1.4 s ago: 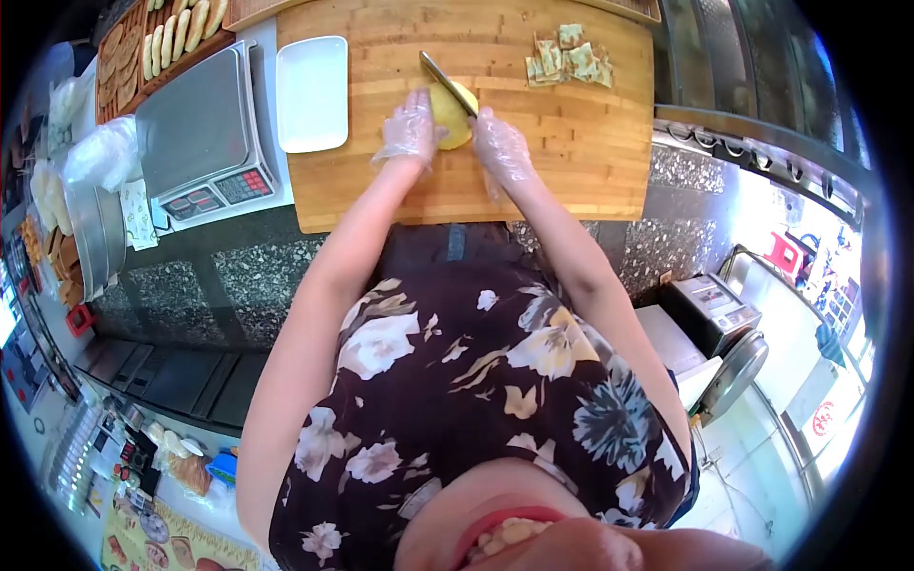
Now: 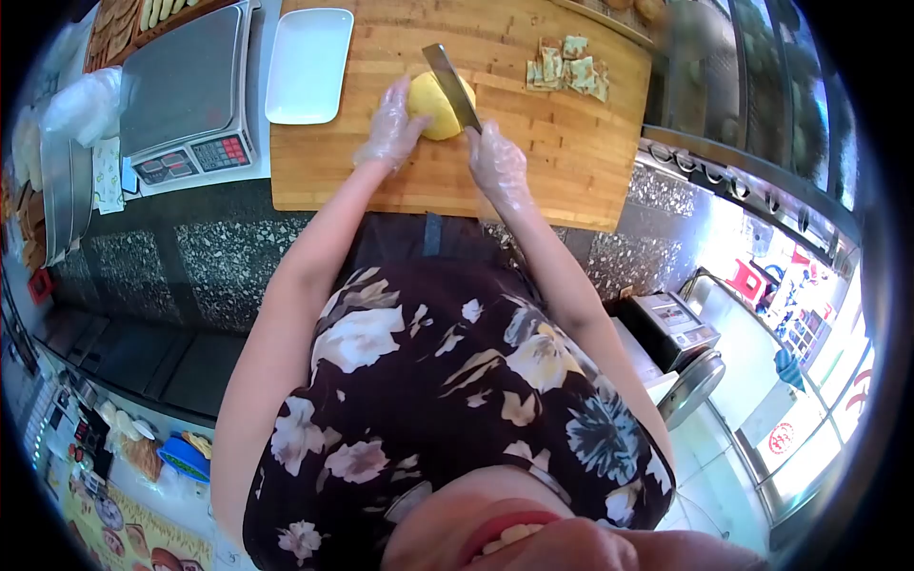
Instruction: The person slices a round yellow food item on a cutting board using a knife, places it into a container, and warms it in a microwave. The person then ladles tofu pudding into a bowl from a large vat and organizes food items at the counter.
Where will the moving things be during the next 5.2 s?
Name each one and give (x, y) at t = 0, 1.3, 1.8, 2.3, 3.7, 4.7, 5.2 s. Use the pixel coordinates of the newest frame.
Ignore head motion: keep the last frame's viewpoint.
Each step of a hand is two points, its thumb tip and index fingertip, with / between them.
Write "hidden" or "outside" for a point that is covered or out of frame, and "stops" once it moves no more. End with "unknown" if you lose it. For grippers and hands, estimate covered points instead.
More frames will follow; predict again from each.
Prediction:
cleaver with black handle: (456, 94) (423, 87) (431, 94) (425, 106) (337, 110) (426, 68) (426, 68)
round yellow bun: (440, 104) (439, 102) (439, 105) (439, 104) (315, 63) (283, 126) (193, 133)
white rectangular tray: (308, 66) (308, 66) (308, 66) (308, 66) (308, 66) (287, 112) (195, 145)
left hand: (427, 117)/(406, 78) (416, 119)/(403, 95) (414, 122)/(403, 98) (408, 120)/(403, 108) (345, 74)/(315, 44) (257, 141)/(263, 135) (168, 167)/(167, 153)
right hand: (466, 131)/(481, 138) (442, 127)/(455, 133) (437, 124)/(452, 128) (438, 143)/(452, 147) (339, 116)/(344, 125) (290, 125)/(291, 123) (228, 146)/(236, 129)

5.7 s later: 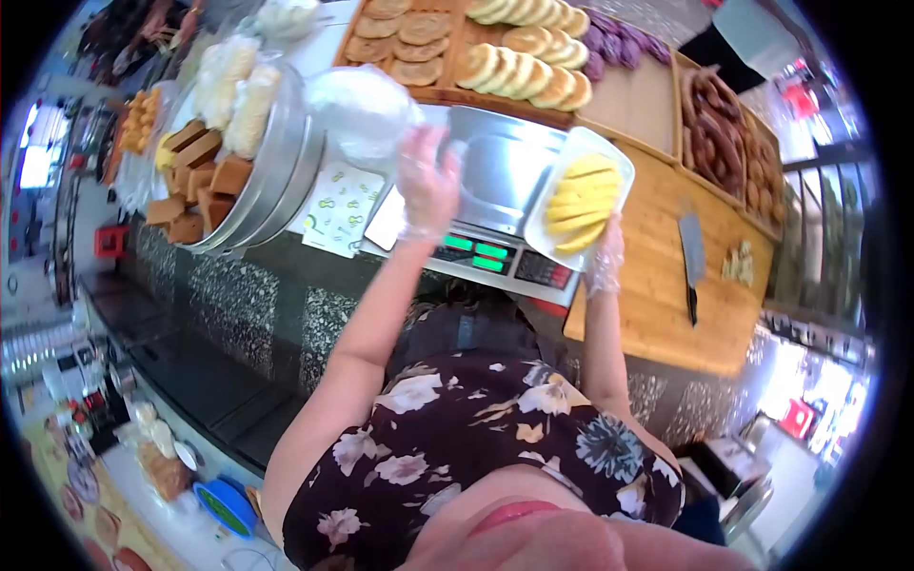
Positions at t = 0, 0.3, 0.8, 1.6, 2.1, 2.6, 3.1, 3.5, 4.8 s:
round yellow bun: (581, 201) (563, 196) (539, 156) (540, 192) (543, 195) (542, 203) (299, 234) (175, 299) (78, 274)
white rectangular tray: (580, 198) (562, 194) (532, 171) (540, 198) (543, 200) (541, 206) (297, 243) (176, 301) (78, 275)
clear plastic bag: hidden (355, 102) (351, 59) (539, 214) (534, 203) (532, 220) (296, 254) (178, 305) (79, 275)
left hand: (453, 149)/(434, 127) (343, 73)/(335, 68) (333, 19)/(349, 32) (515, 162)/(506, 167) (501, 147)/(494, 157) (469, 160)/(478, 163) (222, 246)/(237, 235) (160, 330)/(168, 318) (77, 289)/(79, 285)
right hand: (616, 213)/(597, 203) (598, 190)/(581, 190) (479, 101)/(471, 102) (574, 244)/(582, 249) (568, 254)/(568, 258) (588, 234)/(586, 225) (342, 196)/(340, 196) (185, 268)/(189, 264) (76, 260)/(78, 262)

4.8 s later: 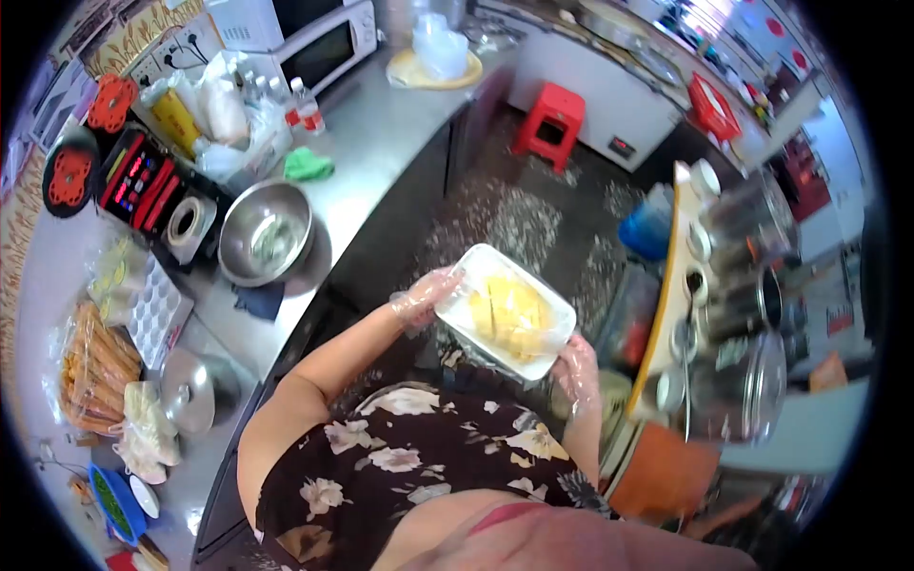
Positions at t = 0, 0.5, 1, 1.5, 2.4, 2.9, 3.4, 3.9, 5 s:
round yellow bun: (510, 314) (482, 50) (418, 18) (306, 67) hidden hidden hidden hidden hidden
white rectangular tray: (504, 311) (478, 51) (417, 21) (308, 70) hidden hidden hidden hidden hidden
clear plastic bag: (503, 317) (479, 54) (418, 21) (310, 70) hidden hidden hidden hidden hidden
white microwave door: (320, 51) (328, 41) (347, 25) (341, 29) (337, 15) (386, 6) hidden hidden hidden
shallow steel ladle: hidden hidden hidden hidden hidden hidden (721, 174) (727, 188) (777, 196)
left hand: (459, 274)/(471, 278) (370, 39)/(358, 45) (391, 64)/(384, 64) (394, 79)/(382, 77) (358, 37)/(356, 40) (430, 53)/(428, 57) (641, 142)/(645, 143) (688, 160)/(692, 152) (704, 151)/(704, 149)
right hand: (558, 341)/(550, 326) (513, 53)/(509, 49) (443, 10)/(437, 13) (310, 66)/(308, 67) (370, 37)/(374, 41) (431, 24)/(429, 24) (645, 200)/(640, 207) (686, 221)/(680, 223) (751, 235)/(751, 237)

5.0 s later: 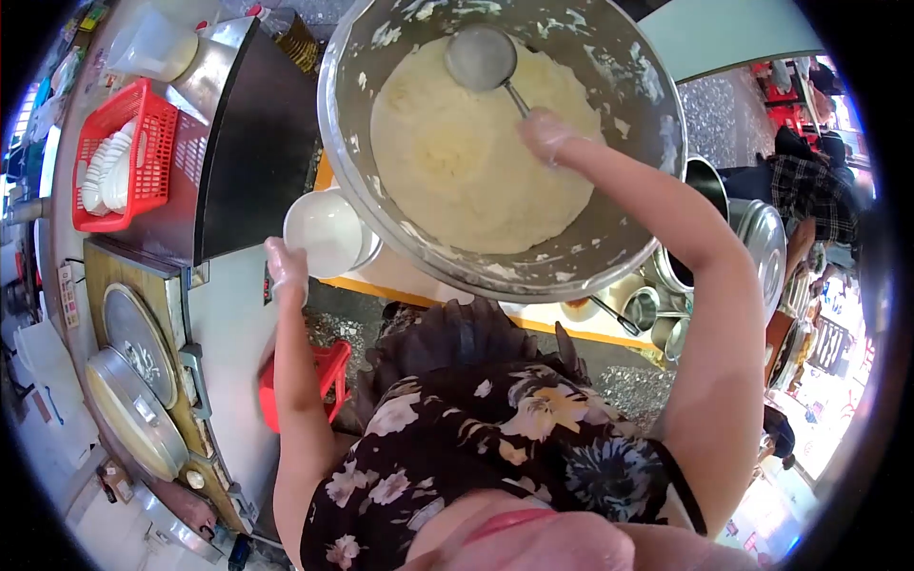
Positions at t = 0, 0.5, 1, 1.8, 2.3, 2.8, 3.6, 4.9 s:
round white bowl: (323, 234) (257, 213) (307, 120) (290, 130) (266, 161) (348, 129) (251, 166) (499, 197)
shallow steel ladle: (481, 59) (400, 100) (454, 35) (519, 43) (457, 90) (454, 43) (423, 90) (728, 186)
left hand: (296, 251)/(283, 243) (243, 264)/(230, 243) (260, 205)/(259, 158) (245, 211)/(248, 159) (223, 249)/(222, 195) (278, 213)/(308, 147) (209, 261)/(215, 204) (430, 275)/(462, 208)
right hand: (533, 148)/(533, 143) (475, 153)/(489, 159) (646, 140)/(685, 171) (548, 119)/(558, 132) (514, 153)/(532, 167) (657, 170)/(707, 200) (482, 156)/(499, 157) (685, 332)/(690, 338)

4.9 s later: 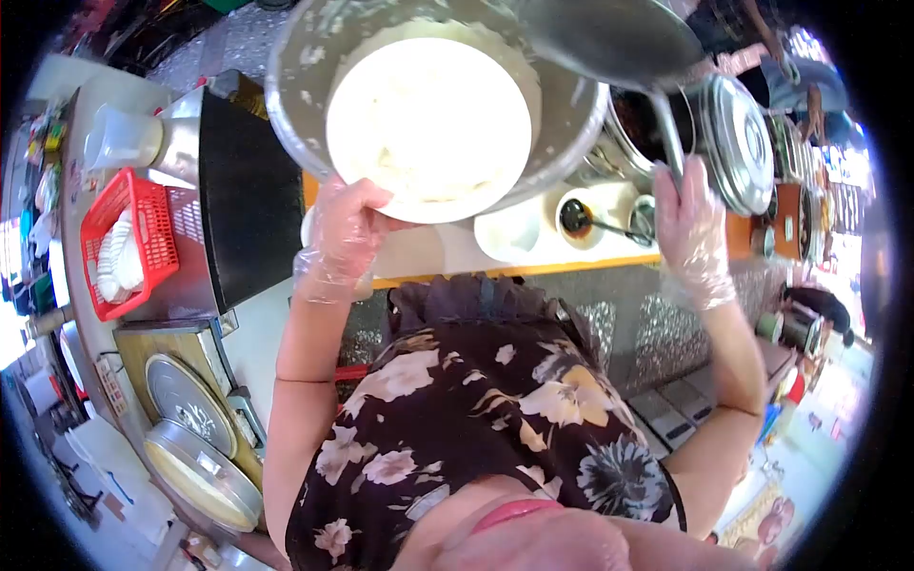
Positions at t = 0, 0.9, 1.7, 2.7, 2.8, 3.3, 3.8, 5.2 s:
round white bowl: (428, 130) (603, 253) (608, 201) (664, 152) (668, 151) (711, 196) (754, 257) (738, 142)
shallow steel ladle: (607, 31) (505, 224) stops
black ladle: (576, 217) (590, 219) (602, 106) (705, 136) (711, 139) (765, 169) (775, 267) (770, 268)
left hand: (381, 195)/(398, 147) (584, 310)/(561, 276) (596, 247)/(572, 211) (662, 184)/(643, 151) (667, 183)/(646, 149) (713, 222)/(698, 189) (753, 270)/(749, 254) (744, 166)/(737, 156)
right hand: (651, 180)/(661, 186) (636, 236)/(633, 231) (648, 132)/(646, 131) (768, 166)/(771, 170) (770, 175)/(772, 174) (777, 258)/(775, 260) (780, 329)/(777, 329) (766, 312)/(765, 317)

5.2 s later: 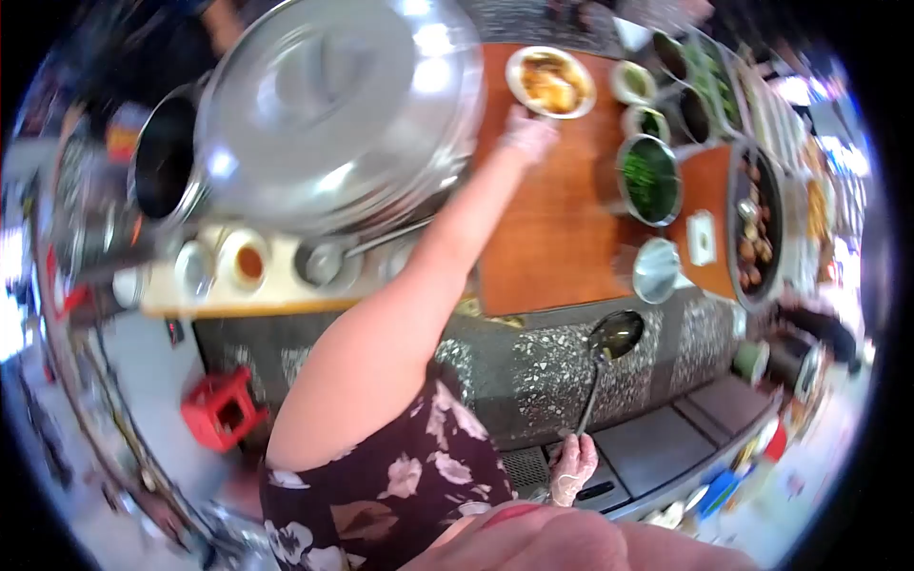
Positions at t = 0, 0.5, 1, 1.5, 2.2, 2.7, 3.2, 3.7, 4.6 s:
black ladle: (617, 335) (235, 210) (248, 254) (239, 262) (246, 268) (246, 268) (246, 268) (246, 268) hidden
left hand: (551, 124)/(538, 109) (281, 334)/(279, 319) (189, 300)/(189, 288) (217, 302)/(217, 284) (582, 457)/(621, 442) (746, 421)/(774, 412) (821, 374)/(824, 337) (829, 295)/(829, 271) (817, 266)/(819, 256)
right hand: (569, 433)/(563, 443) (291, 369)/(301, 358) (269, 277)/(279, 273) (272, 277)/(278, 268) (551, 449)/(548, 436) (735, 406)/(723, 405) (790, 387)/(792, 384) (813, 332)/(814, 334) (824, 272)/(823, 268)

